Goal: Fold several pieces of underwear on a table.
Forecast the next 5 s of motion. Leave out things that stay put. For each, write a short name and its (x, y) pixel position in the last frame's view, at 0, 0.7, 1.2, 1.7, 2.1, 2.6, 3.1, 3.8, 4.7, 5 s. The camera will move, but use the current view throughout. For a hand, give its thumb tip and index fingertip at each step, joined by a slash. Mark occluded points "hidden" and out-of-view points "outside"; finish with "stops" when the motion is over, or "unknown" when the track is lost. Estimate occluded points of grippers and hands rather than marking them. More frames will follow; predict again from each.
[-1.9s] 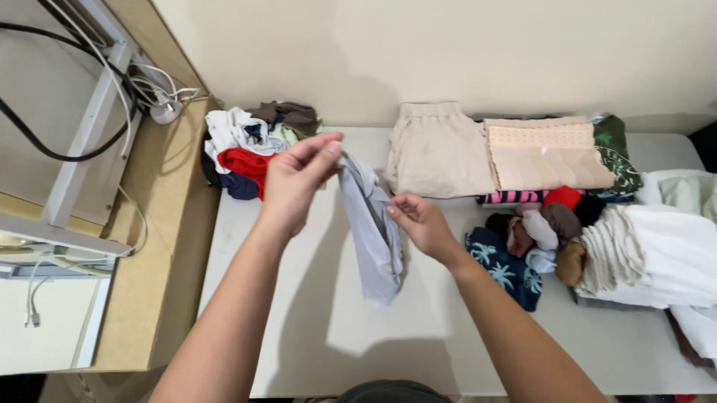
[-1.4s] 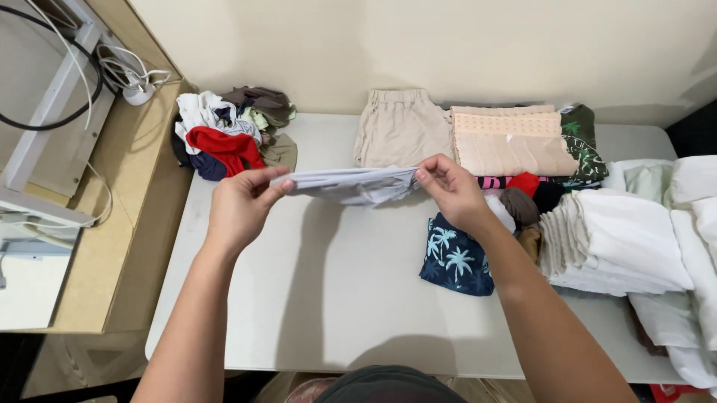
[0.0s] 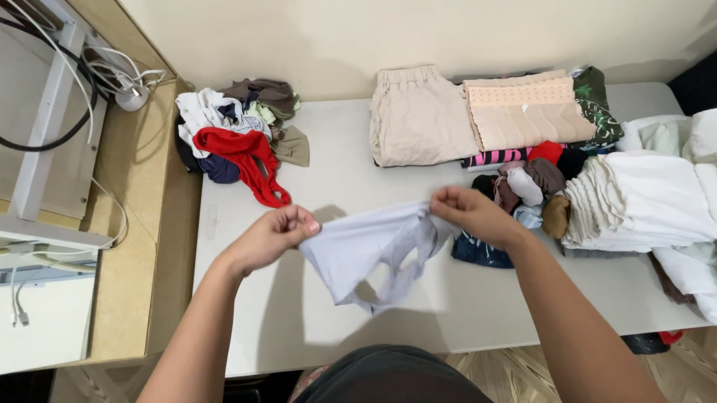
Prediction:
light lavender underwear: (372, 249) (359, 255) (361, 248) (363, 248) (366, 236) (381, 180) (378, 177) (410, 170) (370, 223) (370, 243)
left hand: (318, 226)/(315, 231) (321, 275)/(315, 267) (316, 240)/(307, 243) (330, 263)/(306, 265) (290, 234)/(281, 231) (299, 203)/(318, 188) (289, 190)/(266, 205) (385, 179)/(376, 166) (249, 222)/(249, 220) (273, 212)/(273, 208)
right hand: (434, 208)/(429, 209) (384, 258)/(395, 253) (382, 257)/(395, 251) (394, 243)/(400, 246) (432, 217)/(430, 210) (463, 156)/(463, 155) (466, 166)/(446, 136) (442, 169)/(436, 128) (510, 182)/(503, 190) (455, 185)/(453, 190)

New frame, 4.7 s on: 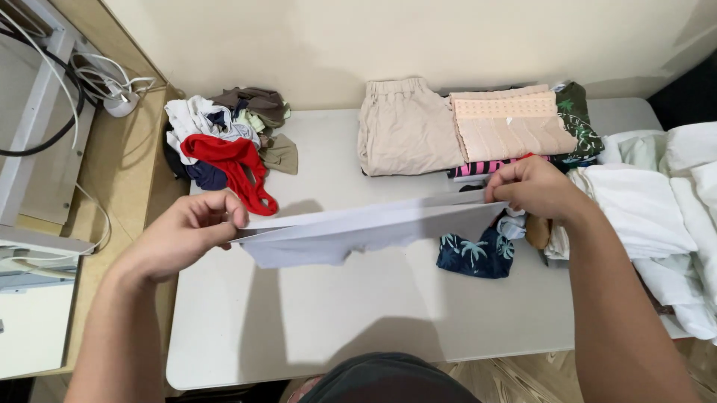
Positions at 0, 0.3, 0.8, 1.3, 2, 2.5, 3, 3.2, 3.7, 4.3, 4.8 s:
light lavender underwear: (361, 232) (362, 252) (356, 233) (355, 236) (356, 244) (353, 249) (354, 251) (352, 253) (348, 259) (384, 246) (359, 251)
left hand: (240, 228)/(240, 227) (266, 219)/(266, 215) (289, 257)/(285, 249) (317, 225)/(310, 201) (332, 238)/(322, 214) (334, 257)/(328, 251) (328, 267)/(335, 259) (338, 270)/(336, 264) (323, 274)/(317, 265) (370, 258)/(366, 246) (366, 259)/(353, 227)
right hand: (498, 194)/(492, 202) (446, 196)/(444, 200) (422, 229)/(420, 217) (383, 217)/(379, 203) (371, 236)/(366, 219) (372, 247)/(375, 243) (379, 253)/(372, 252) (374, 261)/(372, 255) (367, 264)/(362, 258) (414, 248)/(413, 237) (364, 250)/(360, 233)

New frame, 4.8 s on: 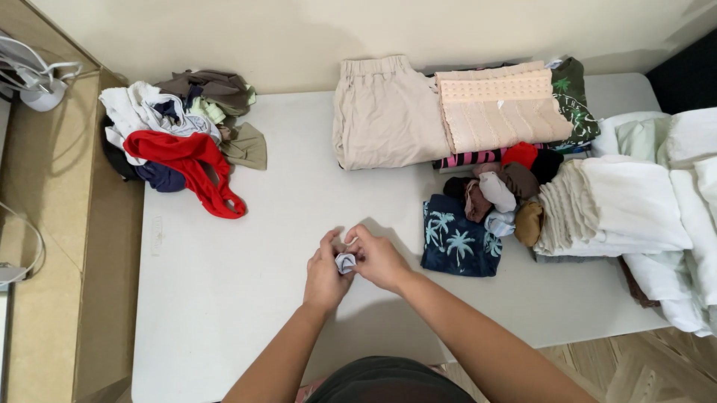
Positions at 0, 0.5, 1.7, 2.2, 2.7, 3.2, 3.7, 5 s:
light lavender underwear: (346, 262) (349, 262) (338, 245) (359, 250) (350, 253) (347, 262) (339, 263) (311, 273)
left hand: (354, 269)/(339, 235) (345, 277)/(349, 242) (343, 252)/(330, 242) (379, 268)/(362, 239) (368, 267)/(351, 241) (326, 239)/(305, 227) (321, 245)/(342, 246) (271, 248)/(299, 249)
right hand: (352, 262)/(347, 243) (379, 265)/(377, 263) (346, 248)/(344, 239) (376, 231)/(350, 233) (366, 219)/(355, 233) (354, 229)/(346, 252) (326, 254)/(332, 265) (326, 253)/(304, 252)

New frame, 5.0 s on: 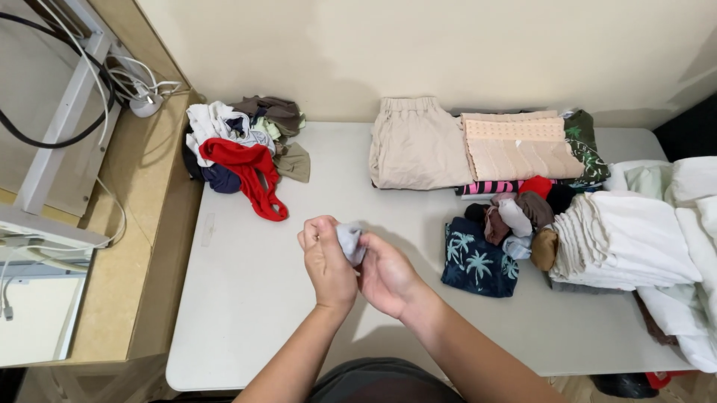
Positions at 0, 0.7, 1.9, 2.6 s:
light lavender underwear: (351, 242) (372, 249) (499, 204) (527, 181)
left hand: (320, 221)/(339, 230) (334, 236)/(358, 227) (469, 197)/(468, 197) (405, 180)/(403, 178)
right hand: (361, 236)/(342, 234) (388, 220)/(374, 231) (512, 198)/(513, 196) (420, 203)/(426, 181)

